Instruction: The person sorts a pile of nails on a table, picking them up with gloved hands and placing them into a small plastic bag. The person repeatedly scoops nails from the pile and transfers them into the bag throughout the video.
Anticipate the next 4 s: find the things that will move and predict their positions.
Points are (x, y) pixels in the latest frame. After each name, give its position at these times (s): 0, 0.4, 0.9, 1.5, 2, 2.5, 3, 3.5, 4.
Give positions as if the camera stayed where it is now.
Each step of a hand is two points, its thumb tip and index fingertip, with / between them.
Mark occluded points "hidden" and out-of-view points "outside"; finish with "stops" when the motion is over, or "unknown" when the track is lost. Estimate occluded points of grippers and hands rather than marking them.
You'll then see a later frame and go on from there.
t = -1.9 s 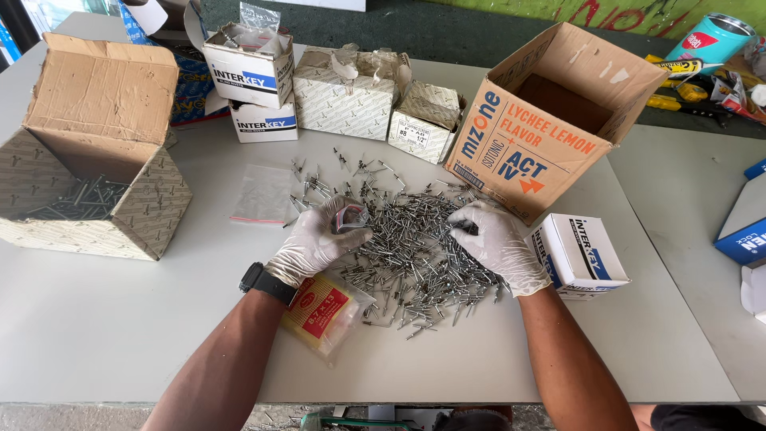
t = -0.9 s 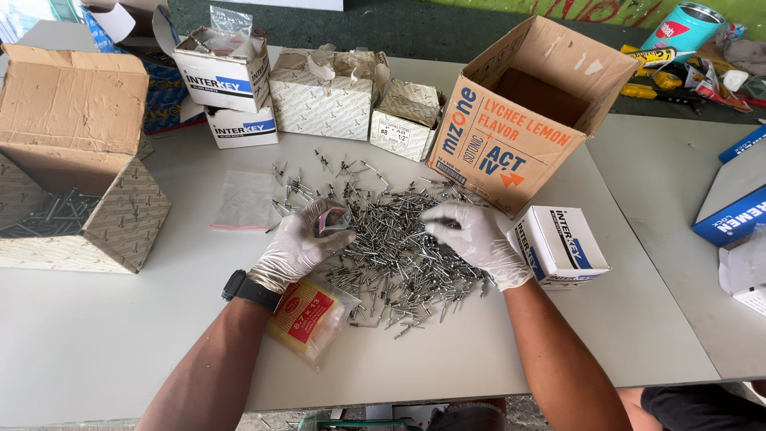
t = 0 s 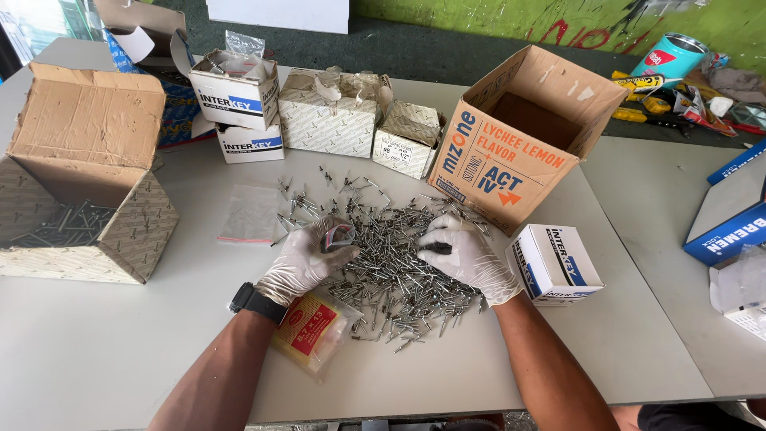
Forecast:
small zip bag of blue screws: (339, 238) (338, 238) (339, 238) (340, 242) (343, 241) (364, 255) (350, 245) (345, 241) (345, 240)
pile of metal nails: (394, 263) (393, 265) (410, 245) (403, 271) stops
left hand: (359, 254)/(356, 231) (360, 253)/(356, 232) (357, 251)/(351, 235) (362, 252)/(358, 231) (366, 259)/(362, 229) (378, 260)/(374, 228) (373, 260)/(366, 231) (372, 251)/(364, 222) (372, 251)/(364, 224)
right hand: (422, 254)/(421, 247) (401, 266)/(397, 238) (362, 340)/(352, 268) (398, 247)/(383, 236) (404, 245)/(400, 241) (389, 254)/(388, 254) (450, 215)/(452, 206) (439, 246)/(432, 238) (442, 242)/(442, 231)

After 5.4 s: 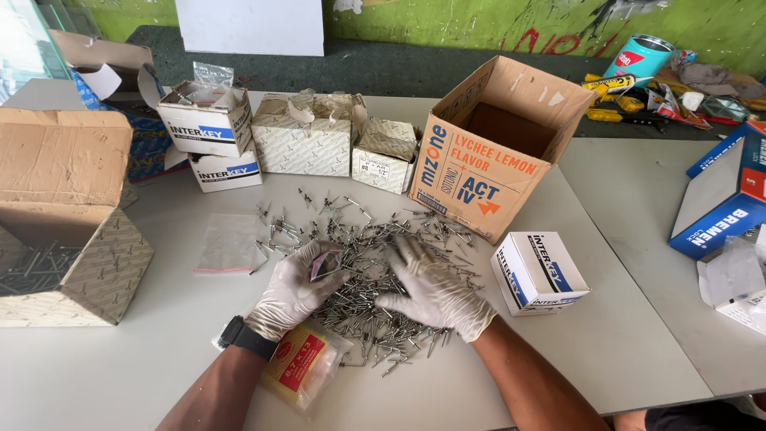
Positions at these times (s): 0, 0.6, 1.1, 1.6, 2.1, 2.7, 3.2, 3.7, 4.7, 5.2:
small zip bag of blue screws: (326, 265) (325, 264) (324, 263) (317, 262) (319, 265) (319, 264) (319, 266) (323, 264) (254, 234) (259, 235)
pile of metal nails: (381, 285) (395, 269) (407, 267) (392, 280) (388, 282) (386, 279) (386, 281) (386, 285) (366, 285) (368, 306)
left hand: (352, 273)/(347, 249) (347, 272)/(343, 252) (344, 270)/(343, 253) (343, 266)/(340, 248) (346, 267)/(342, 248) (346, 266)/(342, 249) (347, 267)/(343, 248) (348, 268)/(345, 249) (279, 226)/(276, 217) (285, 219)/(282, 216)
right hand: (368, 302)/(384, 245) (347, 349)/(344, 270) (342, 348)/(340, 270) (403, 235)/(418, 210) (428, 226)/(424, 219) (413, 225)/(420, 205) (401, 240)/(418, 216) (393, 236)/(397, 216) (311, 230)/(320, 197) (325, 262)/(326, 235)

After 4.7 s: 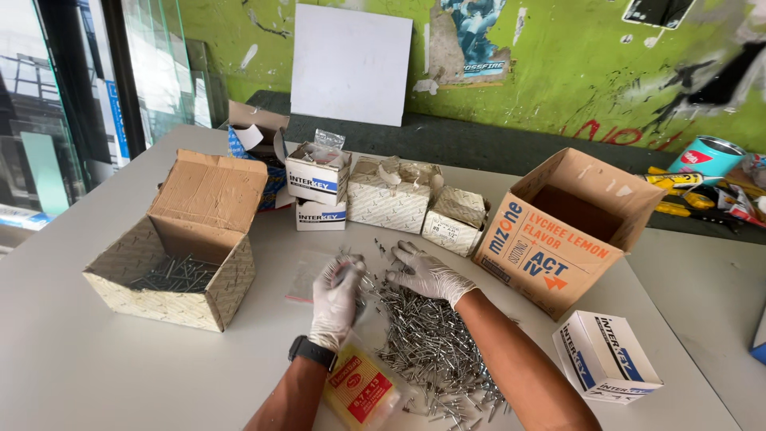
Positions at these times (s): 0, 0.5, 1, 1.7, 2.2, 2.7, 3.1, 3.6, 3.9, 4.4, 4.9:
small zip bag of blue screws: (343, 273) (346, 274) (329, 272) (305, 269) (310, 270) (337, 274) (329, 273) (349, 276) (350, 279) (345, 296) (405, 316)
pile of metal nails: (431, 336) (439, 355) (429, 356) (432, 355) (440, 358) (436, 353) stops
left hand: (366, 269)/(362, 261) (371, 264)/(366, 261) (331, 256)/(331, 257) (317, 252)/(314, 256) (323, 253)/(320, 258) (359, 277)/(340, 262) (345, 263)/(342, 260) (367, 275)/(357, 263) (362, 278)/(361, 274) (340, 263)/(357, 259) (401, 281)/(417, 274)
right hand: (386, 277)/(393, 249) (402, 307)/(400, 284) (347, 264)/(337, 248) (378, 302)/(372, 290) (352, 314)/(348, 297) (432, 345)/(427, 338) (488, 312)/(485, 300) (481, 319)/(479, 305) (473, 326)/(467, 313) (490, 298)/(488, 294) (429, 346)/(428, 310)

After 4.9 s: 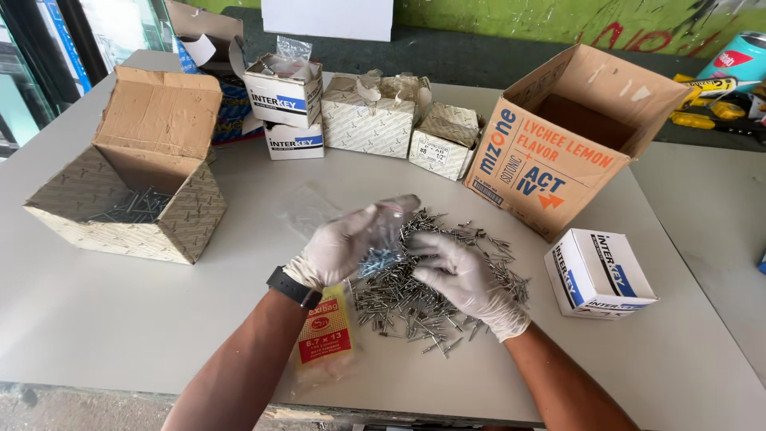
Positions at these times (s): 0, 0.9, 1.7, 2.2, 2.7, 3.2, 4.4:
small zip bag of blue screws: (383, 242) (433, 209) (431, 169) stops
clear zip bag with red seal: (314, 212) (314, 212) (314, 212) (314, 212) (314, 212) hidden (445, 255)
yellow and red Flexibag packet: (323, 339) (323, 339) (323, 339) (315, 333) (227, 261) stops
left hand: (376, 204)/(396, 197) (439, 180)/(445, 181) (361, 234)/(357, 223) (290, 281)/(299, 273) (306, 221)/(308, 213) (327, 214)/(331, 215) (426, 281)/(433, 227)
right hand: (412, 272)/(410, 235) (466, 223)/(467, 214) (472, 230)/(473, 220) (432, 257)/(429, 243) (453, 244)/(449, 234) (454, 241)/(451, 230) (434, 248)/(433, 251)

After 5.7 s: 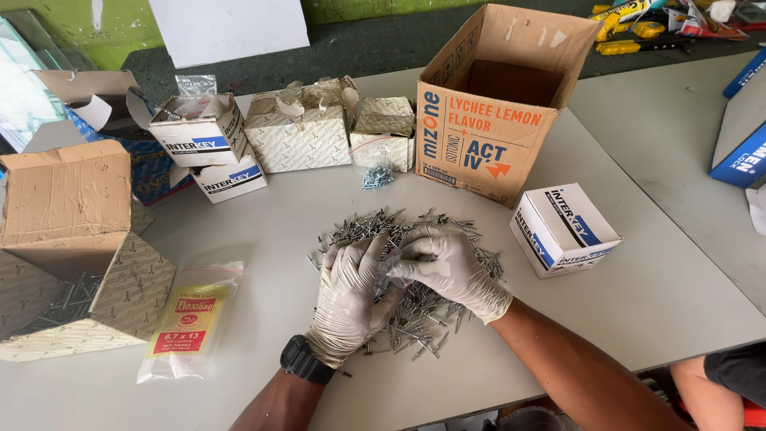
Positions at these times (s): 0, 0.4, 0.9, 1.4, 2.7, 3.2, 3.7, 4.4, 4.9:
clear zip bag with red seal: (388, 272) (389, 264) (393, 278) (352, 256) (319, 248) (319, 251) (329, 251) (332, 255) (336, 255)
left hand: (397, 280)/(384, 232) (386, 278)/(385, 233) (396, 286)/(393, 239) (372, 254)/(362, 236) (357, 251)/(326, 221) (362, 253)/(335, 231) (365, 255)/(337, 228) stops
right hand: (386, 271)/(391, 261) (386, 269)/(392, 242) (384, 281)/(380, 259) (392, 266)/(379, 254) (378, 310)/(369, 305) (376, 309)/(371, 306) (397, 256)/(388, 243) (416, 248)/(412, 240) (405, 278)/(403, 275)

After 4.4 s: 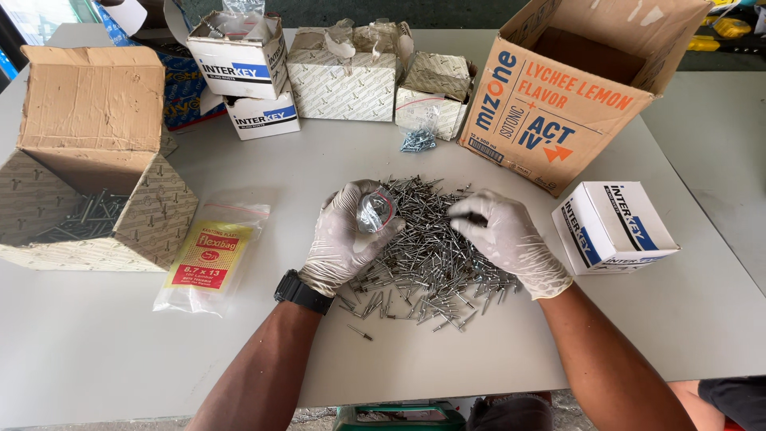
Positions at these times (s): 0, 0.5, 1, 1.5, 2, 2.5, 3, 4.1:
clear zip bag with red seal: (375, 213) (377, 213) (404, 238) (391, 225) (392, 226) (400, 234) (399, 234) (390, 225)
left hand: (400, 224)/(378, 187) (401, 224)/(381, 186) (414, 230)/(392, 191) (413, 226)/(392, 189) (416, 227)/(394, 190) (420, 229)/(397, 194) (421, 230)/(400, 197) (410, 239)/(397, 195)
right hand: (454, 221)/(451, 212) (435, 250)/(434, 246) (431, 232)/(426, 231) (425, 243)/(417, 231) (436, 230)/(435, 229) (430, 227)/(420, 220) (443, 209)/(434, 200) (429, 230)/(429, 226)

